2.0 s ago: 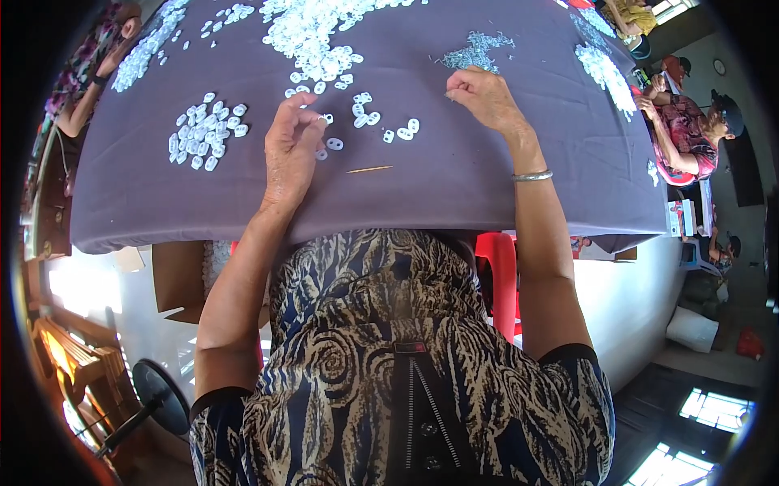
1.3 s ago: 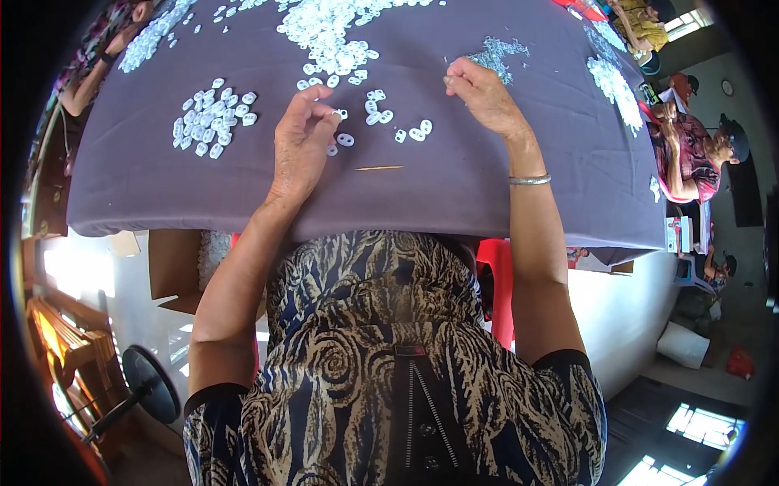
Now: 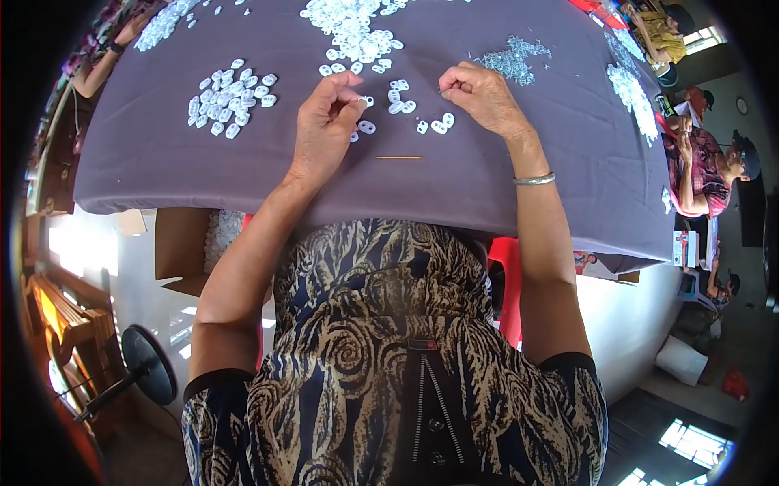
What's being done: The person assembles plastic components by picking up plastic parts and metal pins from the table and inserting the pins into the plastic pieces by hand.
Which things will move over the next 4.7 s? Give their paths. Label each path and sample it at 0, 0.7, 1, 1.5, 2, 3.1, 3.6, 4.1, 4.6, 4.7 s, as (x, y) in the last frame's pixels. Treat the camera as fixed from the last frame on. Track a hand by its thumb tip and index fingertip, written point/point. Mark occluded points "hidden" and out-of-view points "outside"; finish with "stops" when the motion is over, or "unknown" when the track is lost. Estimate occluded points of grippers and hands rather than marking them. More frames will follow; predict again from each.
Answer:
small white plastic insert: (368, 101) (368, 99) (380, 102) (383, 106) hidden (379, 108) (384, 108) (364, 92) stops
tiny metal pin: hidden hidden (419, 79) (380, 98) (379, 99) (372, 100) (381, 101) (360, 85) stops
right hand: (447, 92)/(446, 89) (446, 91)/(449, 89) (422, 80)/(416, 82) (383, 93)/(379, 93) (380, 93)/(379, 94) (375, 99)/(385, 101) (408, 61)/(405, 81) (443, 100)/(444, 103) (450, 122)/(450, 116) (447, 125)/(447, 117)

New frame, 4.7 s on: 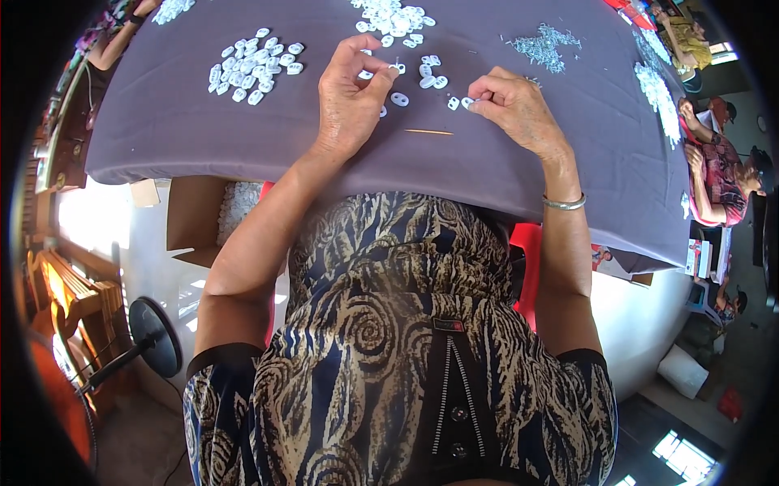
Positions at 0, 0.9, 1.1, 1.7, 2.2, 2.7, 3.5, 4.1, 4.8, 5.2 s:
small white plastic insert: (399, 68) (423, 84) stops
white oval two-hole plastic shell: (469, 103) (427, 60) (422, 59) (420, 67) stops
left hand: (393, 71)/(380, 45) (413, 86)/(410, 56) stops
right hand: (477, 105)/(477, 98) (437, 56)/(432, 56) (431, 55)/(426, 54) (428, 62)/(422, 61) stops

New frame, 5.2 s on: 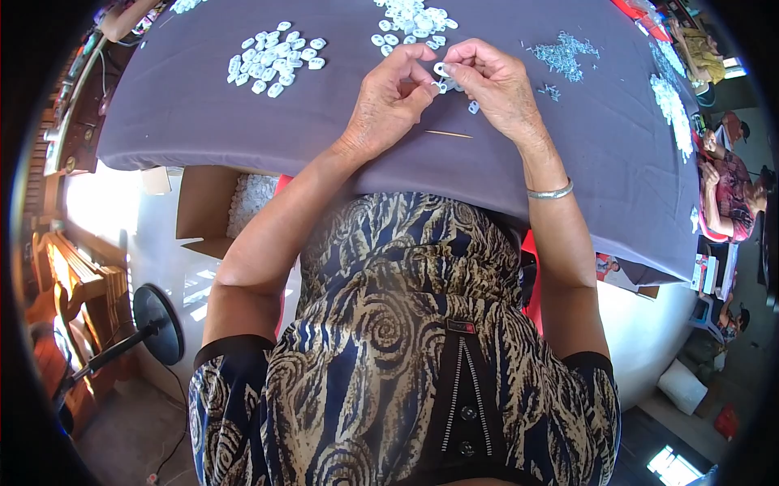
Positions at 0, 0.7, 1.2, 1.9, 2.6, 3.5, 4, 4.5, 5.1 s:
white oval two-hole plastic shell: (442, 68) (438, 80) (445, 82) (444, 82) (439, 94) hidden hidden hidden hidden
left hand: (431, 88)/(434, 59) (431, 89)/(433, 60) (436, 91)/(440, 66) (435, 78)/(440, 68) (432, 86)/(441, 63) (293, 33)/(292, 22) (354, 47)/(353, 37) (365, 61)/(364, 49) (366, 61)/(364, 50)
right hand: (449, 67)/(445, 62) (444, 77)/(441, 73) (446, 98)/(446, 80) (441, 97)/(439, 69) (426, 102)/(449, 96) (514, 43)/(520, 47) (564, 83)/(567, 82) (529, 84)/(530, 87) (544, 71)/(546, 67)

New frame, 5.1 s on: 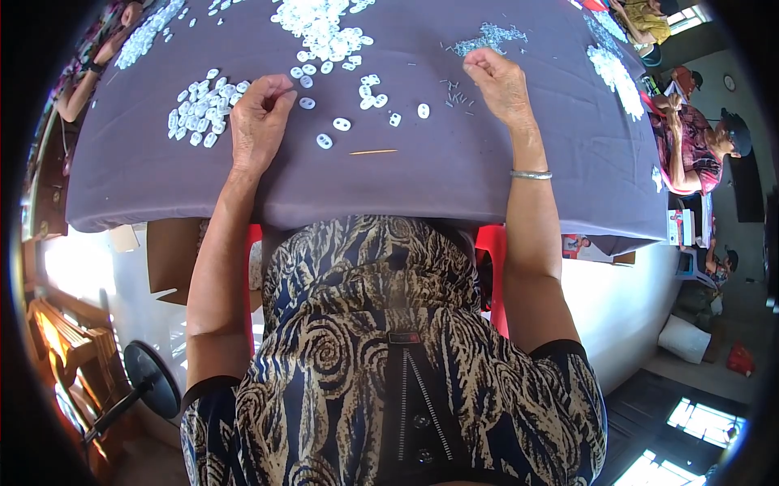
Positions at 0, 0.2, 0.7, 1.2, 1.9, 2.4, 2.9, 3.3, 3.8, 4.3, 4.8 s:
left hand: (290, 94)/(287, 84) (291, 95)/(288, 84) (291, 94)/(289, 83) (292, 94)/(290, 83) (290, 94)/(290, 84) (292, 95)/(291, 84) (293, 95)/(291, 84) (292, 96)/(291, 85) (293, 95)/(292, 85) (376, 73)/(380, 51) (422, 76)/(423, 55)
right hand: (468, 66)/(470, 62) (462, 78)/(464, 76) (458, 71)/(462, 68) (453, 78)/(459, 79) (451, 73)/(452, 66) (439, 99)/(443, 95) (446, 84)/(449, 86) (454, 78)/(456, 76) (446, 83)/(448, 81) (437, 76)/(434, 79) (433, 72)/(427, 76)

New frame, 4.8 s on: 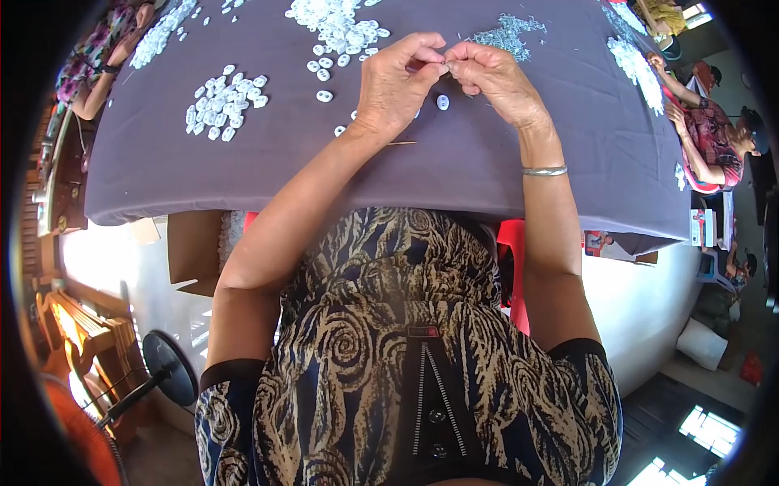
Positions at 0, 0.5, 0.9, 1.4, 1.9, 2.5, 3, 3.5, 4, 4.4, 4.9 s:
tiny metal pin: (444, 63) (447, 63) (447, 57) (446, 50) (441, 55) (407, 54) (356, 61) (316, 61) stops
left hand: (440, 67)/(441, 46) (442, 62)/(442, 48) (439, 59)/(439, 42) (441, 53)/(443, 38) (438, 59)/(441, 44) (405, 59)/(405, 42) (353, 66)/(353, 53) (313, 63)/(312, 54) stops
right hand: (452, 64)/(446, 67) (454, 61)/(448, 64) (453, 54)/(450, 63) (450, 48)/(448, 62) (467, 51)/(468, 61) (478, 65)/(479, 65) (485, 77)/(488, 78) (466, 78)/(479, 76) (473, 89)/(487, 88) (473, 82)/(485, 84) (492, 81)/(507, 85)

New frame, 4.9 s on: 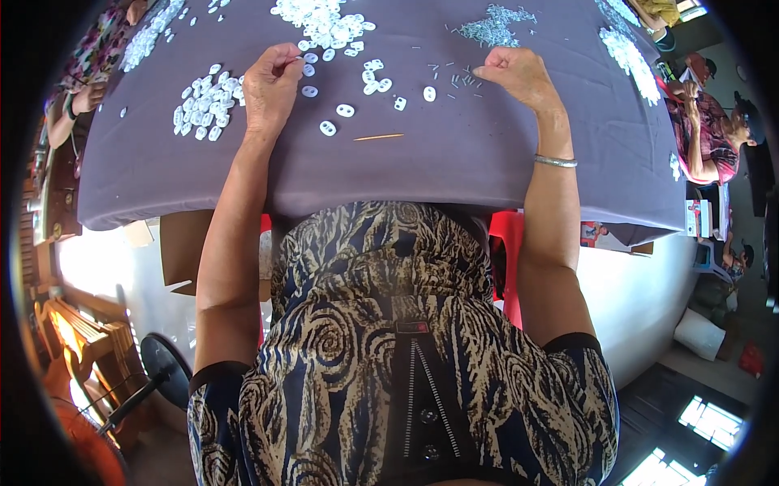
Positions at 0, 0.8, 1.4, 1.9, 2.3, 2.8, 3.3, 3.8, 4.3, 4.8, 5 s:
small white plastic insert: (399, 103) (399, 103) (399, 103) (399, 103) (397, 108) (384, 71) (381, 69) (377, 70) (371, 65) stops
tiny metal pin: (301, 57) (303, 57) (306, 54) (306, 56) (334, 60) (383, 71) (382, 68) hidden hidden hidden hidden
left hand: (299, 60)/(299, 51) (301, 61)/(301, 51) (303, 58)/(301, 49) (305, 59)/(303, 51) (315, 56)/(313, 47) (383, 77)/(384, 50) (379, 72)/(383, 51) (376, 69)/(381, 52) (370, 59)/(378, 51) (370, 66)/(378, 55) (366, 66)/(367, 52)
right hand: (480, 72)/(495, 76) (467, 63)/(482, 67) (450, 48)/(464, 53) (402, 75)/(405, 65) (403, 102)/(414, 95) (398, 65)/(396, 64) (396, 58)/(390, 63) (390, 67)/(384, 66) (378, 70)/(381, 67) (388, 65)/(390, 65) (386, 62)/(389, 62)

